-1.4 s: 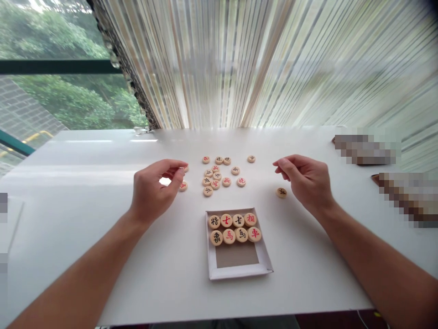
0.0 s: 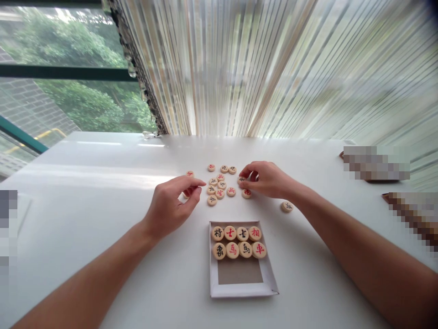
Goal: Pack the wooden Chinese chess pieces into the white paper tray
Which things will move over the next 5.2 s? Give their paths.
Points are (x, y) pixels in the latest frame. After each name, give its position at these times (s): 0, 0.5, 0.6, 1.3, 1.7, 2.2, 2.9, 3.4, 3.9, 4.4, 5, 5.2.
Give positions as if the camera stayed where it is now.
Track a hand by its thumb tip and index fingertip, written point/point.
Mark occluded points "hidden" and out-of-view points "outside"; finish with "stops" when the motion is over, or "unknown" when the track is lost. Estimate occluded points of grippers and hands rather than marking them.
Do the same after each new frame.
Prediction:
round wooden chess piece with black 車 character: (242, 181) (248, 170) (250, 167) (221, 199) (219, 199) (218, 202) (217, 195) (222, 200) (220, 203) (220, 200) (225, 202) (224, 203)
left hand: (199, 189)/(205, 188) (203, 192)/(209, 190) (205, 193)/(210, 191) (222, 203)/(221, 201) (222, 204)/(221, 202) (224, 204)/(224, 203) (224, 205)/(220, 189) (226, 209)/(226, 194) (224, 212)/(225, 196) (223, 208)/(222, 193) (222, 212)/(226, 198) (224, 215)/(225, 200)
right hand: (241, 184)/(241, 182) (243, 173)/(242, 170) (242, 170)/(242, 167) (220, 202)/(222, 194) (218, 206)/(220, 198) (216, 209)/(221, 203) (220, 197)/(218, 191) (215, 214)/(219, 201) (218, 204)/(220, 205) (219, 212)/(214, 197) (216, 216)/(222, 208) (215, 215)/(221, 212)

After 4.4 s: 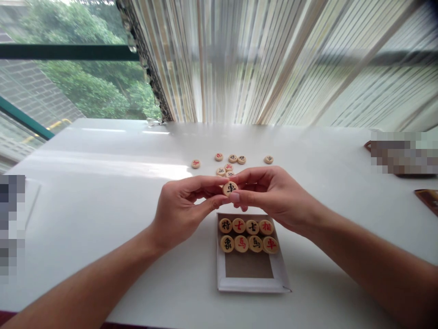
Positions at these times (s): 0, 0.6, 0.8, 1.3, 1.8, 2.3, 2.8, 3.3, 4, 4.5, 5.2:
left hand: (233, 199)/(231, 183) (231, 203)/(236, 188) (233, 207)/(234, 190) (234, 208)/(235, 190) (231, 202)/(231, 185) (228, 197)/(226, 180) (229, 195)/(227, 180) (230, 197)/(227, 178) (231, 200)/(231, 180) (231, 204)/(236, 188) (231, 206)/(236, 188)
right hand: (228, 203)/(222, 187) (226, 208)/(231, 199) (224, 206)/(230, 203) (227, 207)/(228, 204) (230, 211)/(221, 190) (230, 203)/(229, 182) (230, 203)/(228, 181) (231, 211)/(224, 182) (227, 202)/(222, 193) (224, 213)/(227, 207) (227, 198)/(233, 208)

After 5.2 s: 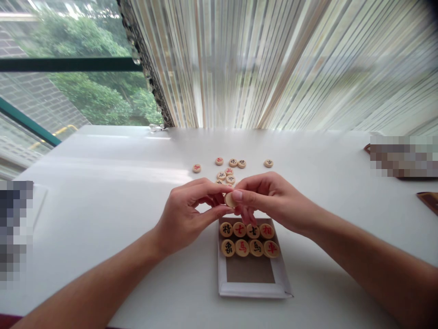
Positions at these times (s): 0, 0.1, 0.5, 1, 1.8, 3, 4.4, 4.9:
round wooden chess piece with black 車 character: (232, 199) (231, 198) (232, 199) (232, 202) (227, 193) (245, 226) (232, 274) (230, 269)
left hand: (232, 210)/(236, 192) (232, 210)/(235, 191) (232, 209)/(234, 194) (232, 210)/(235, 197) (227, 200)/(226, 193) (217, 214)/(239, 208) (217, 208)/(233, 203) (217, 207)/(233, 203)
right hand: (227, 203)/(233, 212) (228, 200)/(232, 212) (229, 221)/(234, 213) (225, 212)/(241, 219) (228, 206)/(219, 199) (249, 234)/(253, 235) (244, 267)/(252, 291) (235, 261)/(245, 281)

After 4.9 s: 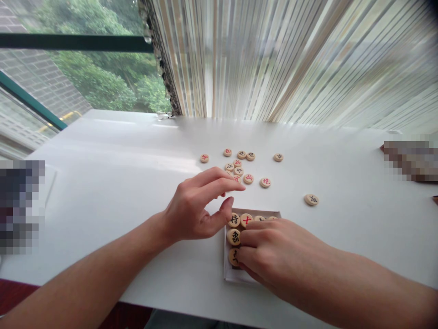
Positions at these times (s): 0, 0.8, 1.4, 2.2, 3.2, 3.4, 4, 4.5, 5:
round wooden chess piece with black 車 character: (311, 199) (311, 199) (311, 199) (311, 199) (306, 198) (284, 190) (240, 178) (246, 178) (246, 177)
left hand: (227, 196)/(244, 193) (227, 196)/(247, 195) (226, 192)/(244, 190) (227, 192)/(241, 191) (228, 195)/(244, 194) (230, 186)/(238, 185) (244, 185)/(243, 183) (244, 190)/(243, 179) (246, 191)/(243, 183)
right hand: (241, 249)/(249, 269) (238, 252)/(248, 268) (256, 230)/(265, 244) (324, 189)/(314, 182) (299, 201)/(303, 202) (274, 197)/(279, 193) (238, 190)/(240, 177) (244, 189)/(240, 178) (243, 195)/(243, 184)

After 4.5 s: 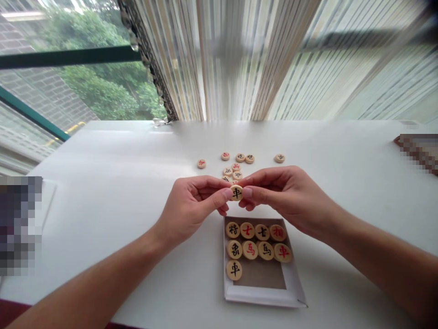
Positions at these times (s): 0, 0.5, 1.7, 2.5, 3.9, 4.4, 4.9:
round wooden chess piece with black 車 character: (236, 193) (236, 194) (236, 190) (239, 194) (243, 201) (242, 202) (236, 194)
left hand: (241, 199)/(240, 187) (243, 201)/(240, 192) (239, 197)/(239, 181) (242, 209)/(244, 186) (239, 211)/(248, 196) (243, 213)/(243, 193) (240, 207)/(237, 186)
right hand: (239, 200)/(236, 187) (239, 207)/(239, 193) (240, 191)/(235, 187) (234, 212)/(229, 190) (233, 225)/(242, 209) (232, 216)/(235, 212) (235, 212)/(226, 190)

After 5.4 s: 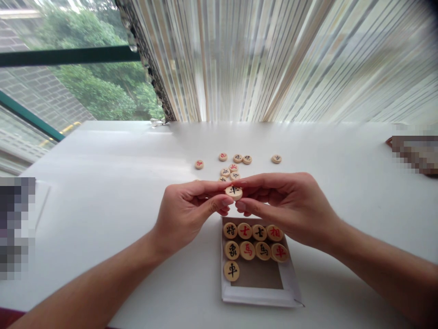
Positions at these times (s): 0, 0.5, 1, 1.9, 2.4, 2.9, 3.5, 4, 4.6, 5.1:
round wooden chess piece with black 車 character: (234, 192) (235, 194) (239, 205) (238, 204) (238, 207) (235, 199) (240, 205) (251, 225) (240, 270) (237, 271)
left hand: (239, 200)/(235, 185) (238, 208)/(238, 184) (240, 214)/(249, 198) (240, 215)/(242, 196) (241, 218)/(247, 200) (238, 211)/(242, 190) (235, 209)/(241, 211) (239, 227)/(251, 229) (217, 195)/(234, 196) (217, 193)/(232, 195)
right hand: (232, 213)/(229, 190) (232, 207)/(230, 202) (228, 223)/(236, 216) (230, 227)/(241, 217) (228, 216)/(242, 220) (233, 208)/(229, 210) (238, 226)/(230, 213) (255, 234)/(258, 234) (251, 280)/(250, 282) (236, 276)/(242, 282)

